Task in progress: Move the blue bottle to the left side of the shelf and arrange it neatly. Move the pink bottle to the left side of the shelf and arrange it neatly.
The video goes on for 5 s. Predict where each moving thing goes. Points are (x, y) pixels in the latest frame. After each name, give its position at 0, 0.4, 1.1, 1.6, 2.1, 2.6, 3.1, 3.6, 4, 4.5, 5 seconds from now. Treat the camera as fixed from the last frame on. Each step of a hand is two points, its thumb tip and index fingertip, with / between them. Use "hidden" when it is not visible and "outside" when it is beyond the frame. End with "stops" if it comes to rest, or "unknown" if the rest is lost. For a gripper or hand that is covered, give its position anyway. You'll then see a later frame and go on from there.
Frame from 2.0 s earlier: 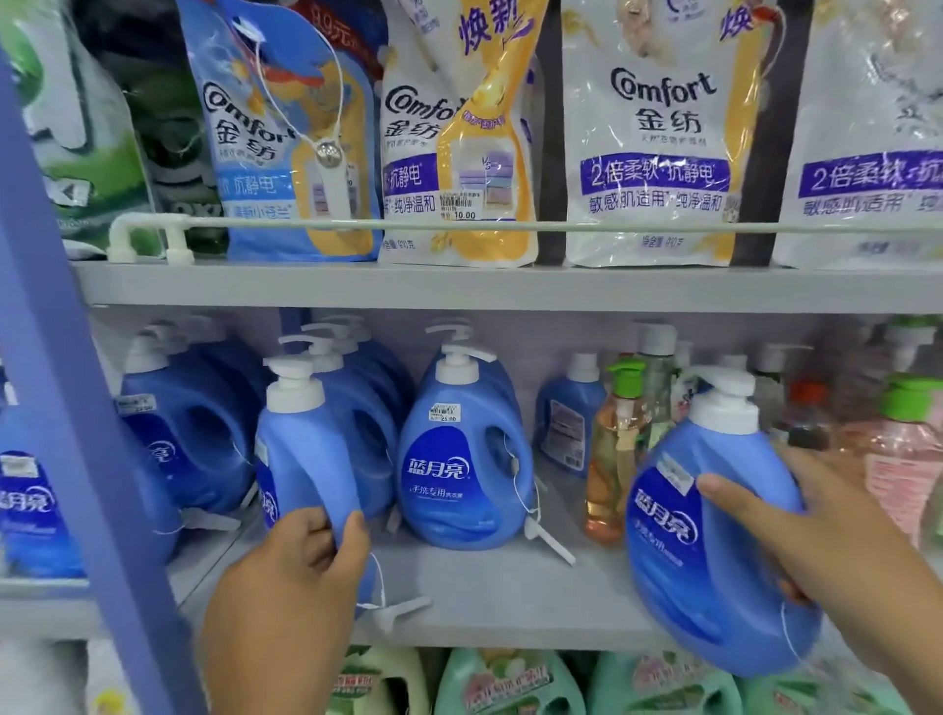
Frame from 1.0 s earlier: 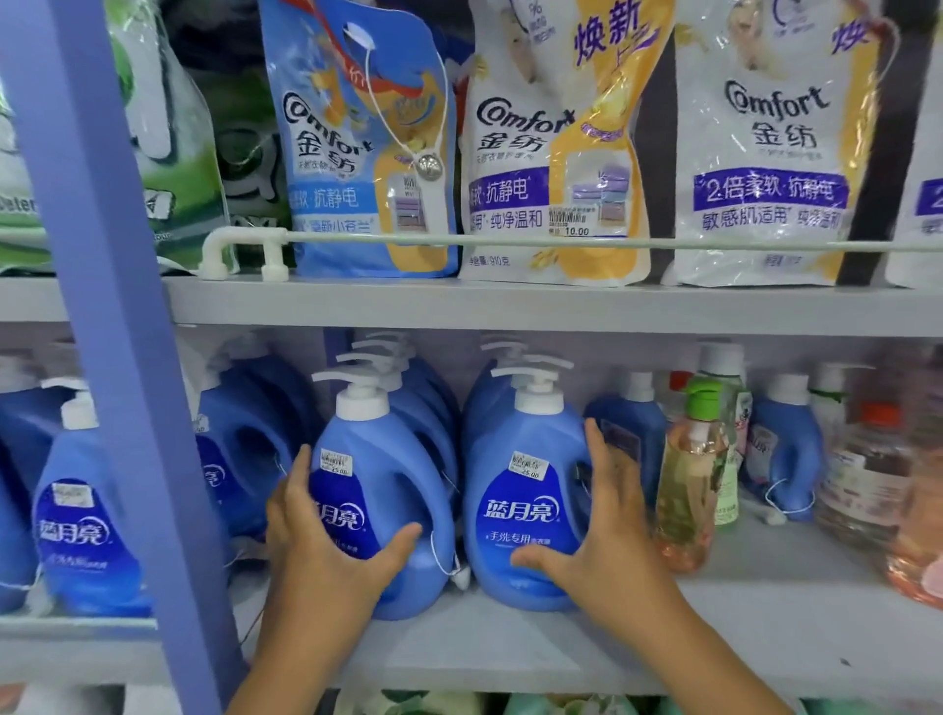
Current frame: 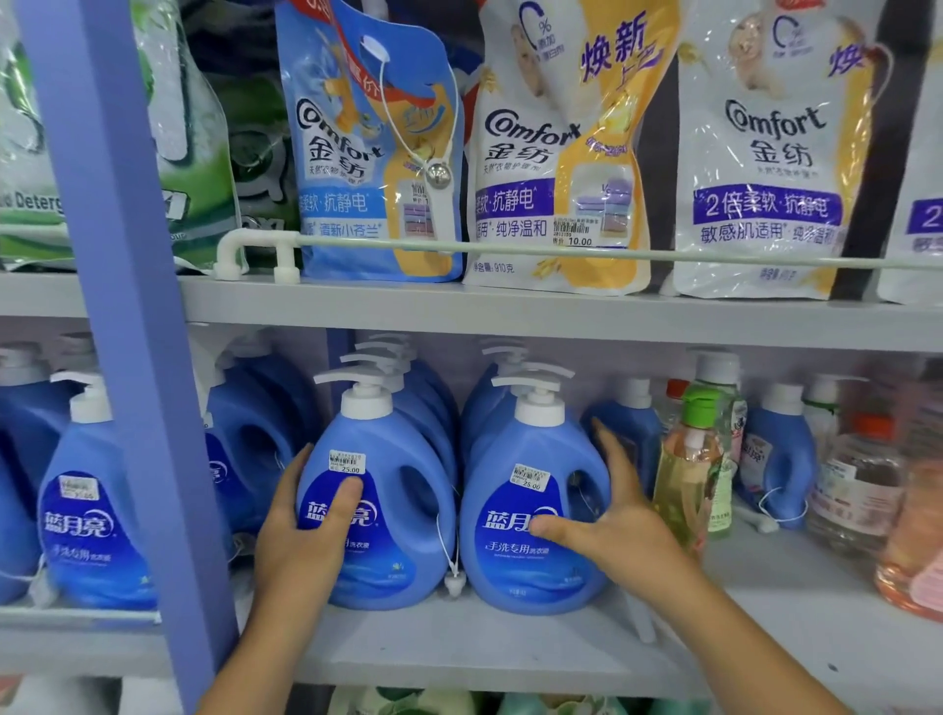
peach soap bottle with green pump: (688, 481) (688, 481) (688, 481) (688, 481) (688, 481) (688, 481) (688, 481) (720, 481) (763, 505) (820, 504) outside
green bottle with white cap: (718, 442) (718, 442) (718, 442) (718, 442) (718, 442) (718, 442) (718, 442) (718, 442) (726, 451) outside outside
left hand: (345, 476)/(313, 443) (329, 476)/(319, 463) (321, 473)/(318, 469) (316, 477)/(315, 468) (370, 500)/(312, 455) (399, 548)/(303, 474) (417, 542)/(338, 477) (756, 523)/(691, 451) (742, 539)/(699, 467) (757, 531)/(725, 473) (835, 539)/(797, 468)
right hand: (535, 525)/(591, 420) (521, 532)/(570, 451) (578, 402)/(546, 427) (510, 530)/(572, 446) (495, 538)/(578, 438) (503, 575)/(594, 464) (555, 561)/(625, 476) (809, 542)/(804, 519) (705, 450)/(712, 438) outside outside

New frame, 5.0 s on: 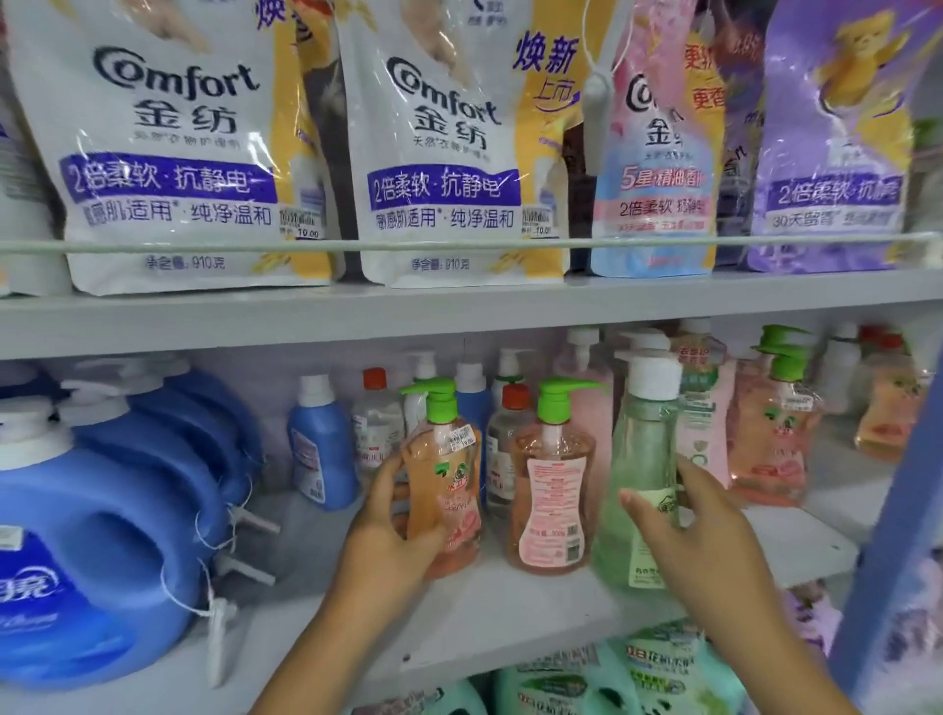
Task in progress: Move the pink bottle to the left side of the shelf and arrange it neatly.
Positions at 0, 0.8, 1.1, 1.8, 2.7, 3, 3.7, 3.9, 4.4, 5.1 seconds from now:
peach soap bottle with green pump: (442, 486) (316, 434) (316, 434) (316, 434) (316, 434) (316, 434) (316, 434) (316, 434) (375, 433) (417, 512)
small blue detergent bottle: (321, 447) (321, 447) (326, 420) (315, 506) (321, 469) (320, 457) (340, 450) (343, 451) (357, 463) (357, 463)
small blue detergent bottle: (471, 408) (468, 448) (478, 446) (437, 526) (367, 528) (375, 527) (356, 519) (358, 519) (357, 522) (333, 516)
left hand: (449, 519)/(418, 454) (372, 439)/(358, 435) (358, 419)/(320, 392) (323, 502)/(287, 459) (315, 496)/(328, 463) (283, 454)/(301, 446) (269, 469)/(294, 442) (262, 477)/(291, 443) (269, 481)/(290, 446) (496, 546)/(453, 486)
right hand: (623, 494)/(645, 461) (439, 403)/(454, 377) (456, 371)/(461, 378) (401, 431)/(421, 448) (332, 479)/(332, 437) (339, 523)/(364, 449) (317, 532)/(358, 470) (317, 540)/(358, 476) (363, 401)/(393, 387) (432, 433)/(453, 473)

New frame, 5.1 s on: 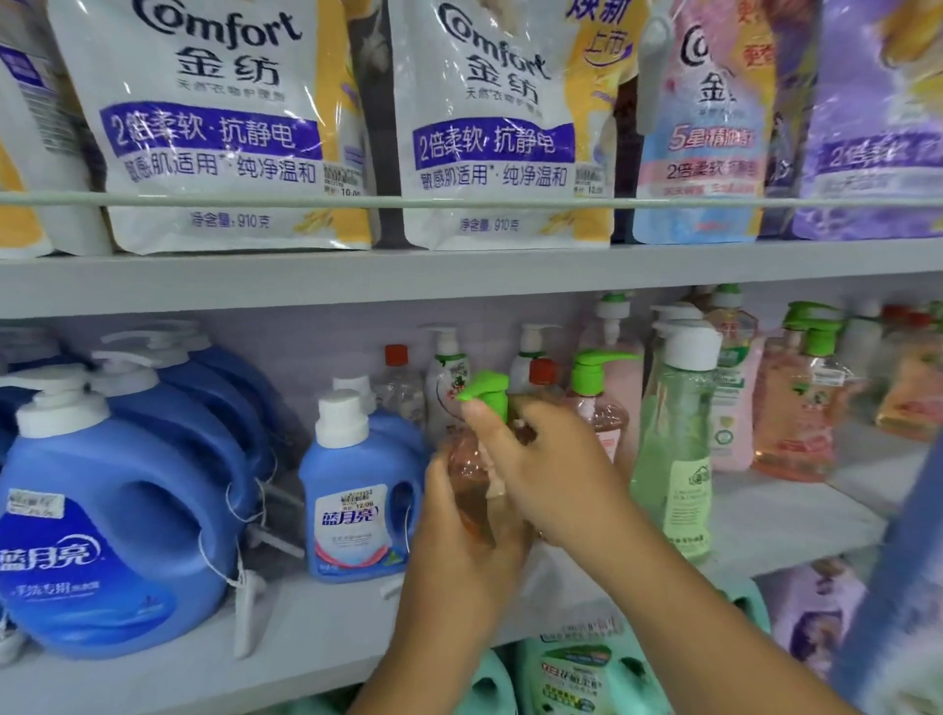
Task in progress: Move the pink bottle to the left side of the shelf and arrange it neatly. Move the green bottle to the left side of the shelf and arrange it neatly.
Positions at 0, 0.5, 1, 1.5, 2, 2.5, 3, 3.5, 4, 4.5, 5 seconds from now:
peach soap bottle with green pump: (480, 472) (500, 502) (481, 505) outside outside outside (878, 370) (858, 364) stops
peach soap bottle with green pump: (592, 427) (572, 455) (582, 493) outside outside outside outside outside (932, 380) stops
left hand: (533, 515)/(492, 455) (522, 515)/(476, 445) (514, 542)/(484, 480) outside/(860, 540) outside outside (871, 381)/(861, 380) (854, 373)/(833, 371) outside outside outside
right hand: (472, 401)/(489, 443) (526, 467)/(613, 396) (536, 518)/(580, 463) outside outside outside outside outside outside outside outside

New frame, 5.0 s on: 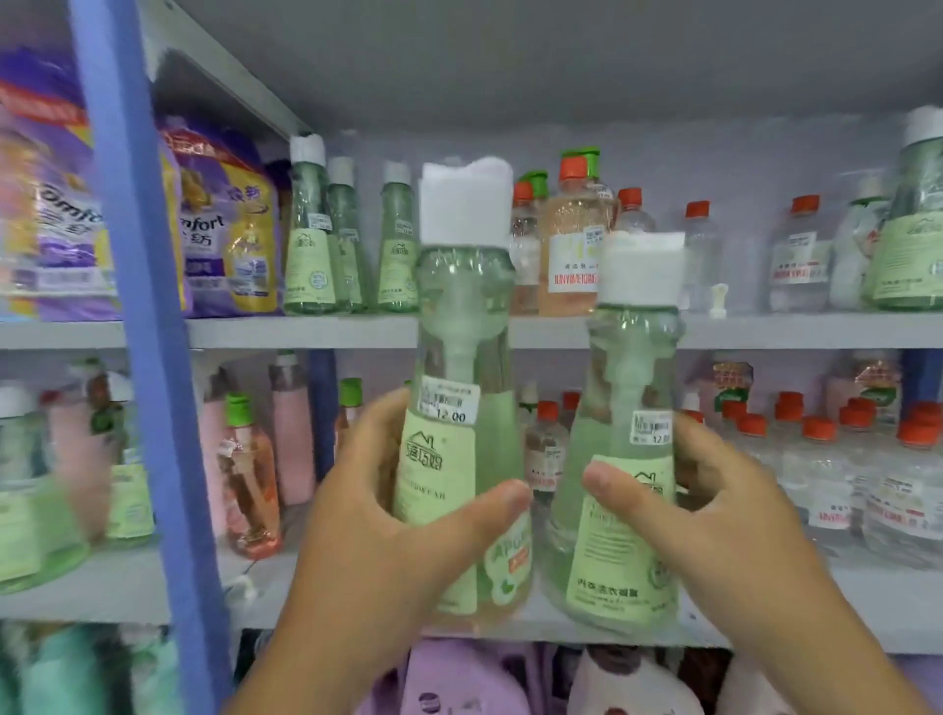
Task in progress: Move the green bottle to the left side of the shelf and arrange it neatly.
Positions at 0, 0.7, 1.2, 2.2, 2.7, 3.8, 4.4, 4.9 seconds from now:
green bottle with white cap: (461, 413) (381, 222) (387, 235) (388, 244) stops
green bottle with white cap: (626, 442) (453, 218) (460, 235) (452, 240) stops
green bottle with white cap: (914, 218) (914, 218) (914, 218) (914, 218) (914, 218) (843, 230) (699, 163) (445, 218)
left hand: (539, 517)/(461, 402) (417, 232)/(352, 206) (404, 274)/(372, 244) (404, 280)/(363, 257) (407, 276)/(361, 250) (408, 281)/(357, 247) (407, 279)/(360, 246) (380, 207)/(351, 219)
right hand: (595, 485)/(603, 441) (409, 205)/(448, 219) (424, 285)/(455, 269) (425, 286)/(456, 276) (463, 228)/(488, 220) (810, 267)/(848, 260) (665, 208)/(690, 179) (413, 247)/(437, 228)

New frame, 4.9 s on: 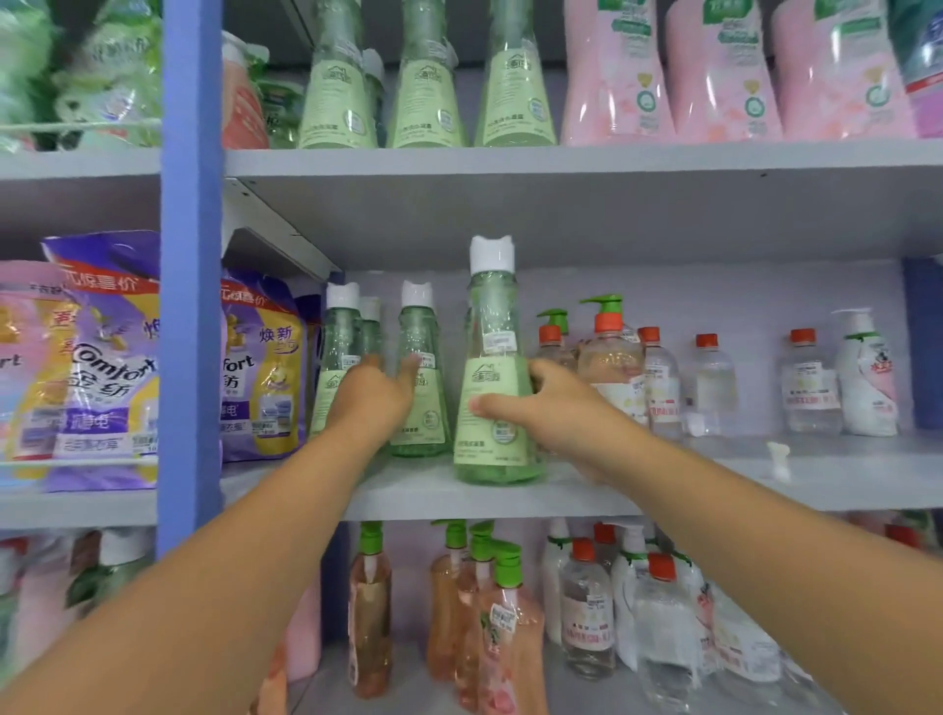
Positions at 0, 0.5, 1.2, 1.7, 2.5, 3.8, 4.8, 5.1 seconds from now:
green bottle with white cap: (495, 372) (354, 375) (323, 374) (302, 375) (314, 375) (323, 375) (321, 362) (321, 362)
left hand: (420, 352)/(385, 358) (387, 371)/(350, 347) (356, 404)/(323, 378) (329, 403)/(301, 385) (351, 388)/(315, 390) (363, 408)/(300, 385) (229, 566)/(152, 518) outside
right hand: (468, 405)/(486, 380) (493, 365)/(503, 365) (460, 377)/(485, 371) (469, 327)/(505, 320) (469, 328)/(487, 323) (464, 400)/(486, 399) (386, 434)/(431, 397) outside/(136, 673)

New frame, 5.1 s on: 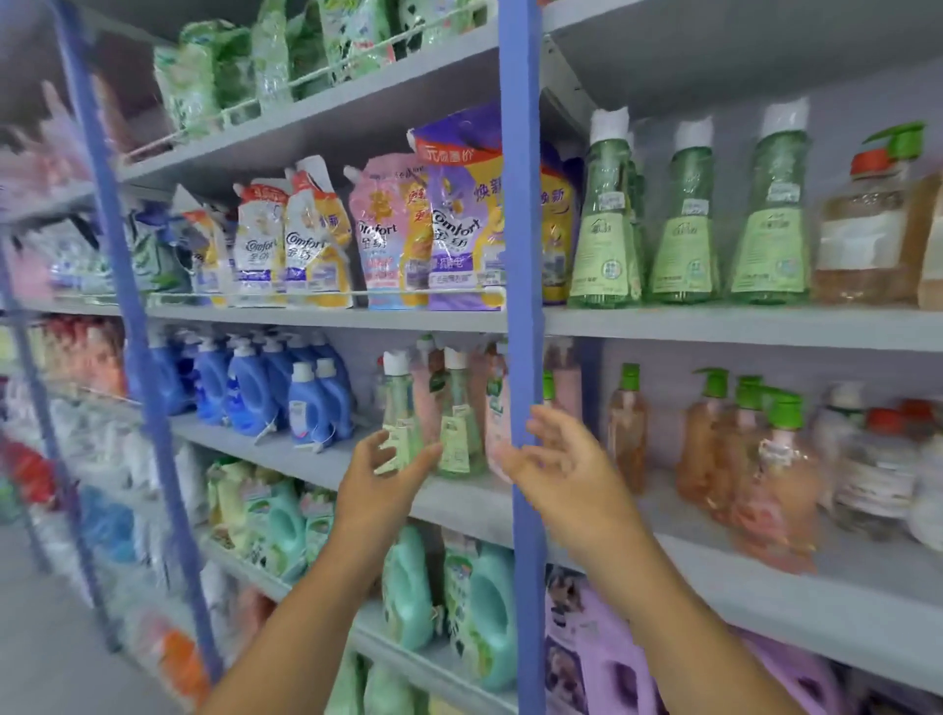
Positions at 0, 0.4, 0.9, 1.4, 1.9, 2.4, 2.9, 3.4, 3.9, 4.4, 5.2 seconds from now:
green bottle with white cap: (398, 417) (398, 417) (397, 427) (385, 436) (389, 407) (656, 188) (696, 211) (688, 222) stops
green bottle with white cap: (458, 417) (458, 417) (454, 415) (443, 440) (518, 436) (850, 147) (822, 198) (788, 214) stops
left hand: (434, 441)/(392, 427) (397, 428)/(368, 414) (401, 436)/(399, 416) (389, 458)/(386, 427) (390, 465)/(398, 410) (721, 212)/(662, 185) (745, 216)/(683, 210) (731, 237)/(656, 191) (685, 217)/(639, 180) (625, 246)/(586, 227) (630, 252)/(587, 236)
right hand: (494, 440)/(525, 401) (410, 421)/(445, 402) (426, 407)/(445, 402) (409, 434)/(428, 426) (474, 425)/(490, 400) (796, 114)/(825, 132) (779, 171)/(816, 168) (753, 277)/(802, 224) (751, 266)/(791, 240) (755, 256)/(809, 233) (760, 263)/(796, 249)

